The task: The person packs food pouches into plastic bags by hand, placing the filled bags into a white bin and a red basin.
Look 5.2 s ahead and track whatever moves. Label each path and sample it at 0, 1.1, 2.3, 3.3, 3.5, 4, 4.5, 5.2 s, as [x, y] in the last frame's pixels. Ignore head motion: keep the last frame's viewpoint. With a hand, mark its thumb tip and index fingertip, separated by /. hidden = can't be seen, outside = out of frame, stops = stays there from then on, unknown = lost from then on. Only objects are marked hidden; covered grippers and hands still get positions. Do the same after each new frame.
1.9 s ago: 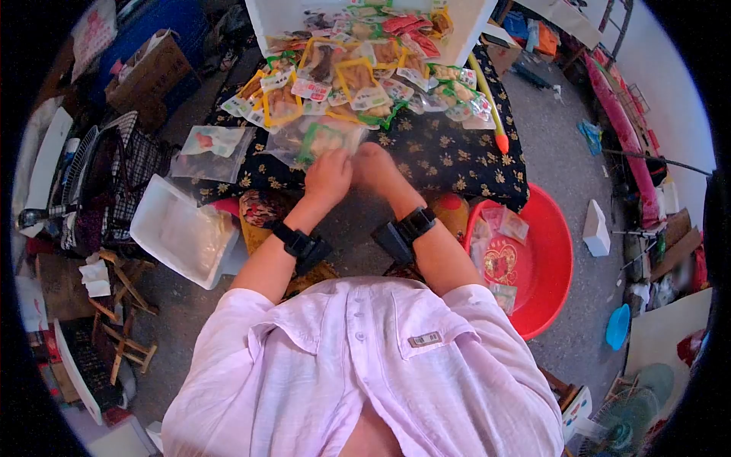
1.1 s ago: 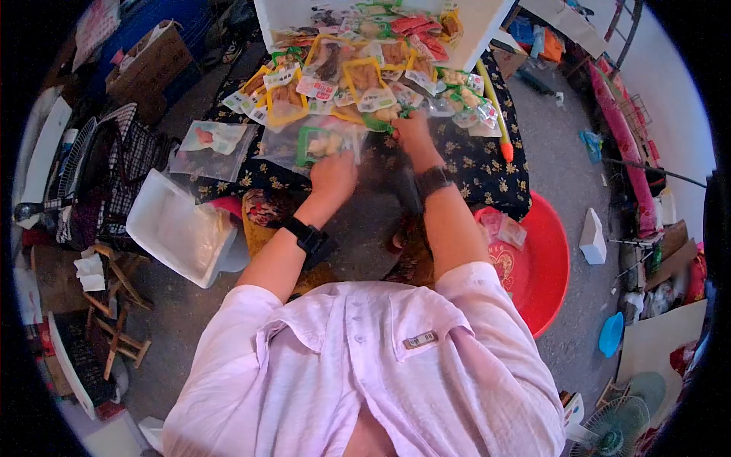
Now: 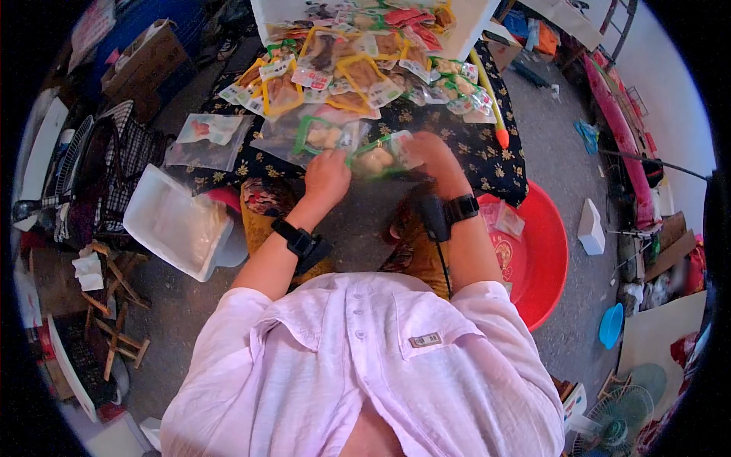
clear zip bag: [308, 137] [307, 139] [310, 147] [360, 184] [388, 180] [432, 236] [520, 256] [545, 284]
green food pouch: [326, 136] [322, 138] [325, 137] [357, 184] [381, 190] [431, 242] hidden hidden
green food pouch: [383, 157] [337, 144] [310, 156] [351, 206] [383, 203] [468, 253] hidden hidden
left hand: [342, 165]/[340, 160] [348, 162]/[345, 163] [322, 195]/[326, 180] [325, 148]/[325, 156] [340, 157]/[350, 154] [394, 206]/[404, 205] [341, 211]/[341, 211] [319, 213]/[319, 213]
right hand: [402, 143]/[403, 141] [360, 150]/[353, 152] [337, 179]/[332, 180] [422, 173]/[422, 169] [449, 178]/[450, 174] [462, 235]/[462, 229] [536, 262]/[535, 259] [554, 299]/[553, 301]

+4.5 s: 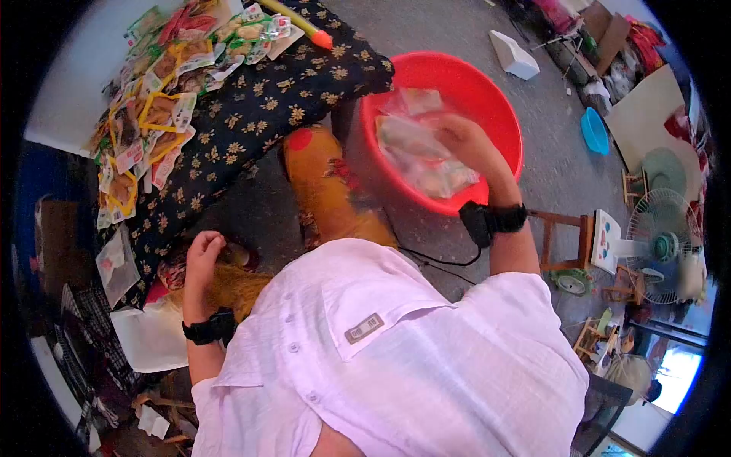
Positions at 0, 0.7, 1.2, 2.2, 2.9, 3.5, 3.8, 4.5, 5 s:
clear zip bag: [413, 142] [490, 138] hidden hidden hidden hidden hidden hidden hidden
clear zip bag: hidden hidden hidden [172, 311] [144, 337] [154, 255] [157, 222] stops
left hand: [218, 239]/[220, 239] [215, 250]/[217, 249] [175, 265]/[176, 262] [182, 329]/[180, 331] [135, 340]/[139, 326] [127, 281]/[129, 267] [124, 250]/[128, 247] [183, 191]/[179, 194] [174, 198]/[174, 200]
right hand: [438, 134]/[435, 132] [511, 148]/[511, 149] [416, 153]/[415, 152] [303, 161]/[296, 150] [257, 172]/[254, 160] [185, 205]/[179, 203] [175, 181]/[173, 173] [171, 181]/[171, 174] [181, 144]/[182, 139]

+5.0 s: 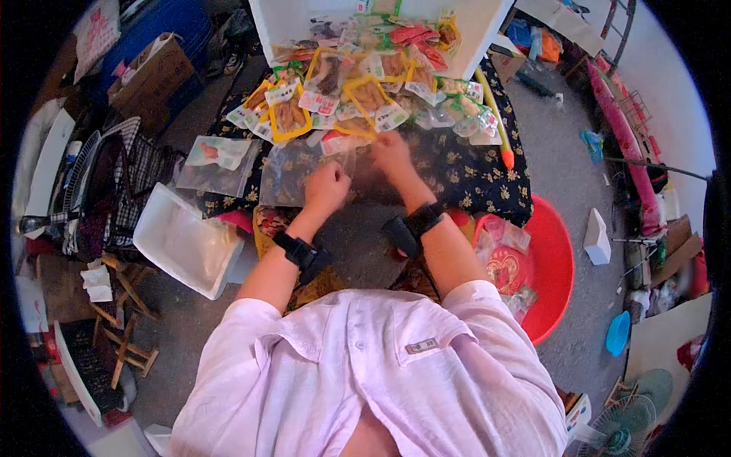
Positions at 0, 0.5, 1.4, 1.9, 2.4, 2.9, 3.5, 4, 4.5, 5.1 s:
clear zip bag: [304, 174] [303, 172] [311, 175] [313, 179] [326, 178] [326, 175] [334, 174] [333, 172] [335, 165] [330, 172]
yellow food pouch: [375, 102] [376, 104] [393, 185] [393, 190] [354, 172] [344, 170] [348, 163] [344, 162] [345, 157] [342, 164]
yellow food pouch: [288, 111] [288, 111] [288, 111] [288, 111] [288, 111] [288, 111] [288, 111] [286, 101] [378, 205] [418, 187]
left hand: [343, 176]/[339, 176] [348, 177]/[343, 176] [359, 178]/[352, 179] [357, 172]/[353, 173] [374, 187]/[372, 181] [372, 182]/[373, 175] [324, 133]/[315, 128] [291, 97]/[284, 94] [363, 199]/[374, 197] [375, 194]/[363, 191]
right hand: [373, 142]/[376, 138] [391, 116]/[392, 116] [419, 178]/[411, 170] [416, 178]/[408, 172] [384, 179]/[379, 179] [384, 178]/[381, 180] [392, 165]/[392, 160] [391, 166]/[391, 161] [402, 183]/[394, 167] [439, 193]/[437, 183]

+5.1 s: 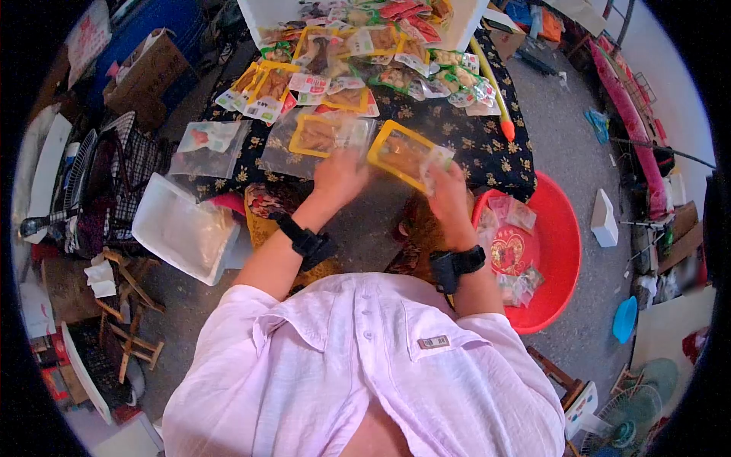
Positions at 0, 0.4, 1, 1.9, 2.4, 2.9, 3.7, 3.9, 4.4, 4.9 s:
clear zip bag: [314, 144] [313, 144] [313, 144] [309, 144] [315, 138] [325, 140] [326, 140] stops
yellow food pouch: [327, 136] [323, 136] [319, 129] [322, 128] [328, 120] [337, 121] stops
yellow food pouch: [409, 157] [397, 158] [333, 151] [308, 153] [314, 149] [329, 150] [322, 155] [322, 155] [331, 154] [330, 153]
yellow food pouch: [271, 90] [271, 90] [271, 90] [271, 90] [271, 90] [272, 88] [385, 153] [398, 178] [434, 151] [398, 153]
left hand: [364, 166]/[352, 164] [355, 157]/[347, 158] [359, 165]/[354, 162] [348, 192]/[343, 172] [353, 174]/[351, 154] [267, 105]/[253, 98] [360, 174]/[381, 167] [378, 208]/[400, 207] [385, 163]/[371, 155] [377, 160]/[367, 161]
right hand: [433, 163]/[430, 154] [417, 161]/[413, 152] [363, 157]/[355, 152] [347, 179]/[346, 174] [360, 156]/[361, 154] [373, 148]/[374, 146] [419, 133]/[397, 135] [418, 165]/[407, 156] [457, 158]/[458, 151] [422, 152]/[416, 144]

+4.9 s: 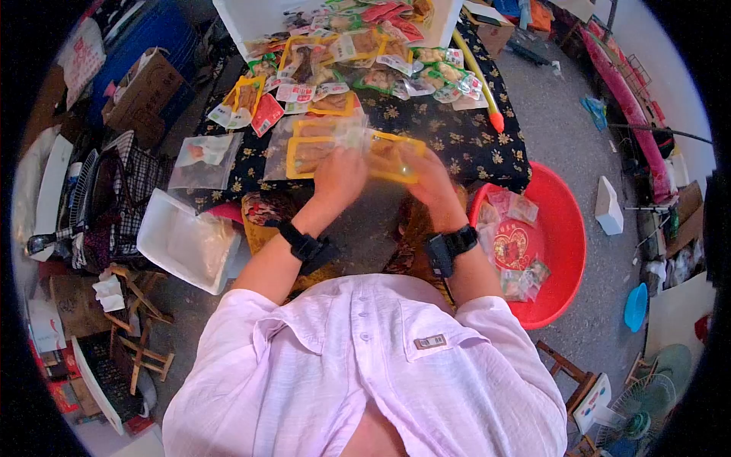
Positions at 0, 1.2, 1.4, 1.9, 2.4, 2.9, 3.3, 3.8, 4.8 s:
clear zip bag: [314, 146] [315, 148] [313, 147] [360, 175] [438, 250] [543, 263] [539, 276] [553, 239] hidden
yellow food pouch: [322, 128] hidden hidden [372, 165] hidden hidden hidden hidden hidden
yellow food pouch: [311, 158] [304, 169] [300, 167] [348, 194] hidden hidden hidden hidden hidden
yellow food pouch: [383, 153] [319, 146] [319, 143] [361, 182] [442, 255] [535, 265] [532, 279] hidden hidden
left hand: [361, 161]/[353, 163] [356, 187]/[359, 170] [347, 182]/[351, 170] [312, 152]/[323, 145] [391, 225]/[404, 219] [351, 222]/[353, 222] [335, 224]/[335, 223] [324, 218]/[325, 218] [203, 243]/[194, 241]
right hand: [406, 150]/[399, 142] [369, 123]/[372, 115] [364, 127]/[365, 121] [412, 146]/[408, 139] [450, 246]/[454, 244] [537, 262]/[536, 264] [547, 271]/[545, 274] [556, 223]/[555, 224] [437, 213]/[439, 205]

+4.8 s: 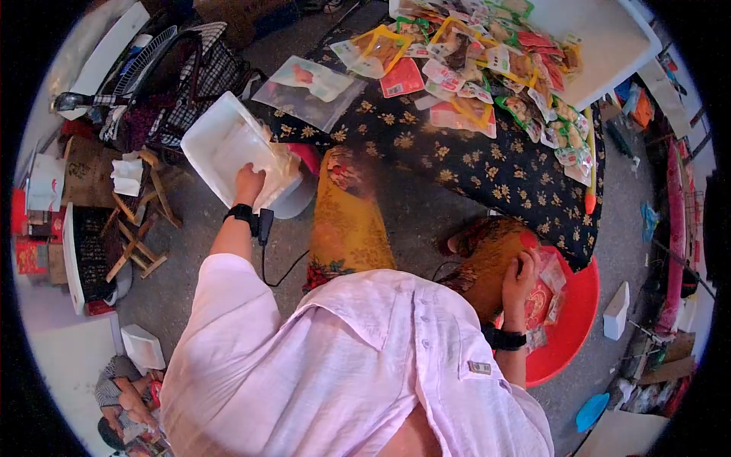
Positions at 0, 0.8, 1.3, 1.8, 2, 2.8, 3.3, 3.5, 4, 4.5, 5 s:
clear zip bag: [272, 169] [262, 168] [330, 166] [438, 168] [428, 145] [415, 136] stops
left hand: [262, 171]/[252, 165] [250, 173]/[249, 175] [312, 164]/[321, 156] [397, 140]/[414, 145] [365, 102]/[364, 104] [462, 162]/[453, 161] [467, 156]/[455, 158] [464, 158]/[454, 158] [465, 163]/[455, 160] stops
right hand: [516, 261]/[522, 255] [516, 258]/[519, 250] [471, 219]/[479, 201] [487, 182]/[486, 180] [475, 158]/[478, 155] [471, 154]/[470, 147] stops

